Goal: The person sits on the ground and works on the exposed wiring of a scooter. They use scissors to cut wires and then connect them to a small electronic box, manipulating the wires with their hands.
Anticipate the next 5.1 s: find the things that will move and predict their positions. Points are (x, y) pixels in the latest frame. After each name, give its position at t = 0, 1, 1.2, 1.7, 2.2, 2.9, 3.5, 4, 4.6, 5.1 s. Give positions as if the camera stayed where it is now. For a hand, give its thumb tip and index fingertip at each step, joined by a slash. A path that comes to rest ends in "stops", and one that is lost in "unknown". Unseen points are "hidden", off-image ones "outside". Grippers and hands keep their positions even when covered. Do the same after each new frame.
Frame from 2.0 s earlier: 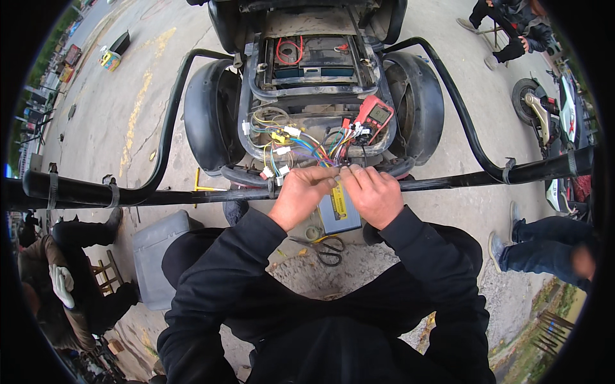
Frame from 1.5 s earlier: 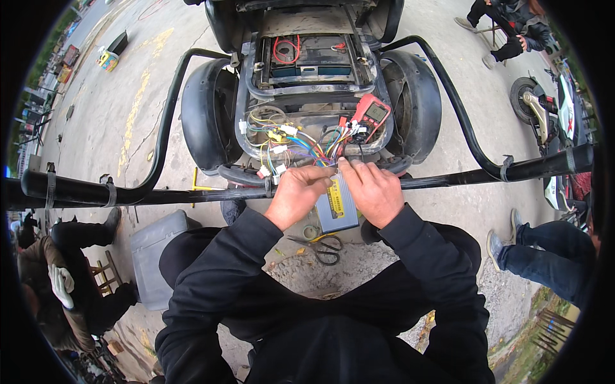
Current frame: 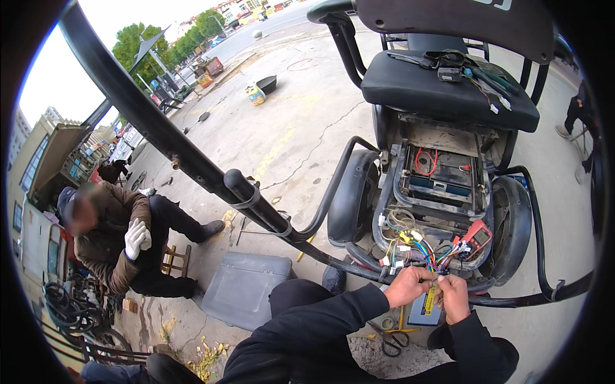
left hand: (429, 285)/(437, 278) (431, 280)/(442, 271) (432, 280)/(443, 271) (426, 286)/(435, 278) (423, 287)/(432, 271) (420, 288)/(427, 263) (420, 273)/(422, 266) (425, 276)/(431, 273) (424, 276)/(424, 275) (429, 282)/(427, 280)
right hand: (439, 278)/(439, 285) (448, 280)/(448, 272) (444, 278)/(445, 272) (435, 280)/(437, 282) (432, 276)/(428, 280) (439, 272)/(432, 278) (429, 281)/(423, 287) (445, 272)/(445, 269) (452, 263)/(456, 262) (441, 281)/(439, 279)

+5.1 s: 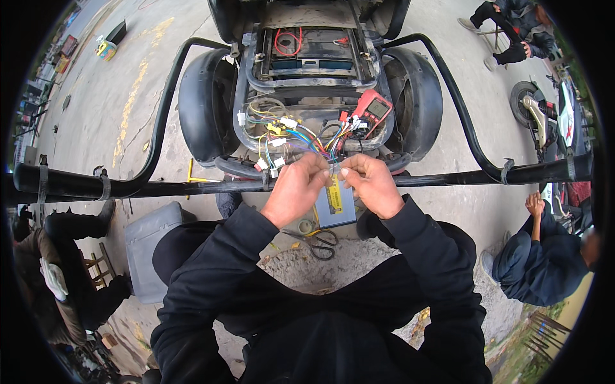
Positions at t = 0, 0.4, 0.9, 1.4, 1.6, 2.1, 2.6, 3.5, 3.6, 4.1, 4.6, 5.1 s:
left hand: (325, 174)/(323, 173) (326, 176)/(324, 174) (324, 175)/(321, 175) (320, 173)/(321, 170) (320, 173)/(321, 171) (322, 177)/(316, 173) (319, 169)/(316, 168) (316, 164)/(312, 167) (318, 165)/(314, 166) stops
right hand: (341, 170)/(338, 168) (335, 171)/(331, 170) (333, 172)/(330, 170) (335, 163)/(333, 171) (333, 162)/(333, 169) (323, 163)/(321, 172) (320, 160)/(319, 169) (321, 163)/(317, 169) (320, 163)/(316, 167) (326, 162)/(324, 165) (335, 165)/(331, 156) (330, 168)/(331, 157)

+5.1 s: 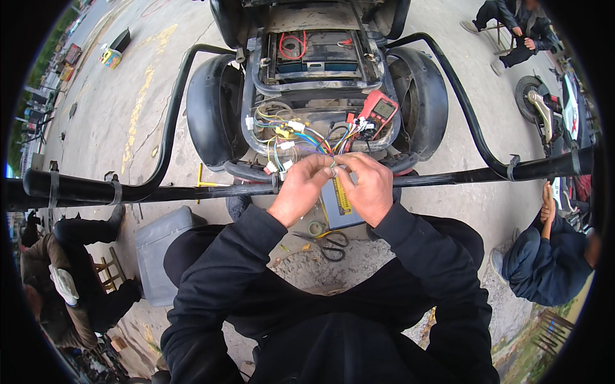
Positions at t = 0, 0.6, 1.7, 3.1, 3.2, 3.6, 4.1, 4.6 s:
left hand: (328, 170)/(335, 165) (333, 177)/(337, 166) (331, 182)/(342, 163) (330, 182)/(339, 161) stops
right hand: (338, 170)/(339, 159) (345, 166)/(346, 161) (352, 163)/(351, 171) (353, 163)/(357, 166) (353, 162)/(357, 166) (351, 172)/(351, 164) (354, 181)/(351, 167) (339, 173)/(336, 178)

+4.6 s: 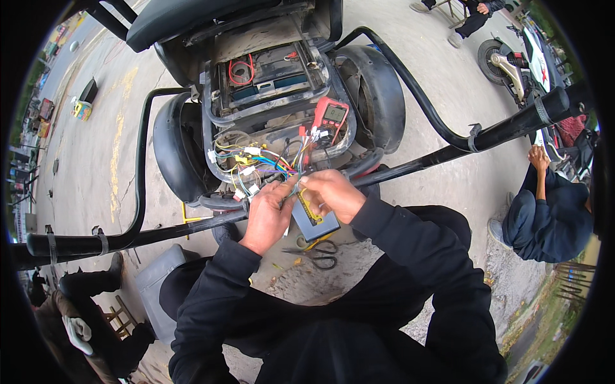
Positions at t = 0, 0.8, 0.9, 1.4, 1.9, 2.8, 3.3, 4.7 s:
left hand: (293, 200)/(296, 178) (293, 200)/(295, 179) (294, 200)/(295, 178) (299, 196)/(298, 174) (304, 195)/(300, 170) (303, 196)/(298, 168) (305, 194)/(297, 166) (296, 195)/(288, 174)
right hand: (302, 186)/(301, 191) (300, 178)/(298, 190) (302, 179)/(302, 187) (307, 175)/(307, 185) (306, 171)/(307, 180) (302, 172)/(301, 183) (305, 171)/(306, 176) (295, 167)/(298, 175)

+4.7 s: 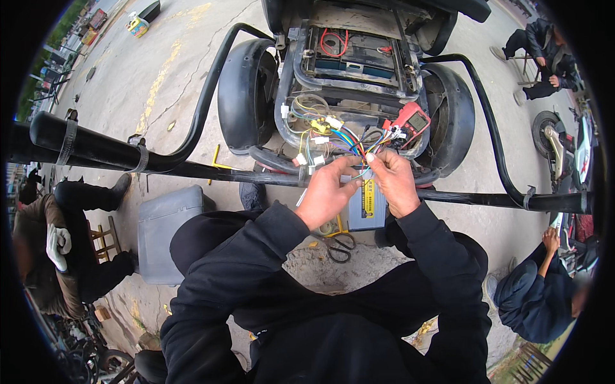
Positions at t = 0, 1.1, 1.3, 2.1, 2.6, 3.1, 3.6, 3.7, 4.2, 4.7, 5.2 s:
white scooter harness connector: (284, 111) (284, 111) (284, 111) (281, 115) (314, 149) (316, 152) stops
left hand: (358, 182)/(357, 159) (329, 169)/(340, 157) (340, 169)/(346, 159) (284, 119)/(279, 116) (308, 155)/(314, 144) (311, 159)/(314, 148) (312, 159)/(315, 147) stops
right hand: (368, 155)/(366, 164) (365, 174)/(370, 157) (349, 171)/(350, 155) (351, 172)/(343, 162) (332, 165)/(331, 154) (331, 159)/(331, 149) (331, 159)/(330, 149) (332, 157)/(332, 148) (332, 157)/(333, 147) (332, 157)/(331, 148) (329, 157)/(328, 146)

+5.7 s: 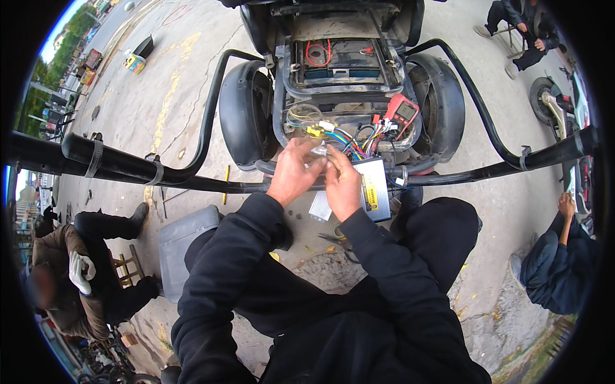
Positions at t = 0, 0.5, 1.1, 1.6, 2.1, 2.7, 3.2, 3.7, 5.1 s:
bundle of multicolored controller wires: (362, 152) (342, 147) (339, 156) (341, 156) (342, 157) (342, 157) (338, 158) stops
left hand: (322, 161)/(320, 143) (321, 161)/(314, 150) (321, 158)/(316, 149) (319, 152)/(315, 144) stops
right hand: (328, 164)/(329, 147) (341, 125)/(331, 108) (329, 152)/(315, 144) (327, 149)/(313, 142) (329, 149)/(316, 142) (330, 147)/(317, 139) (327, 149)/(317, 143) (328, 142)/(318, 135) (326, 143)/(316, 138)

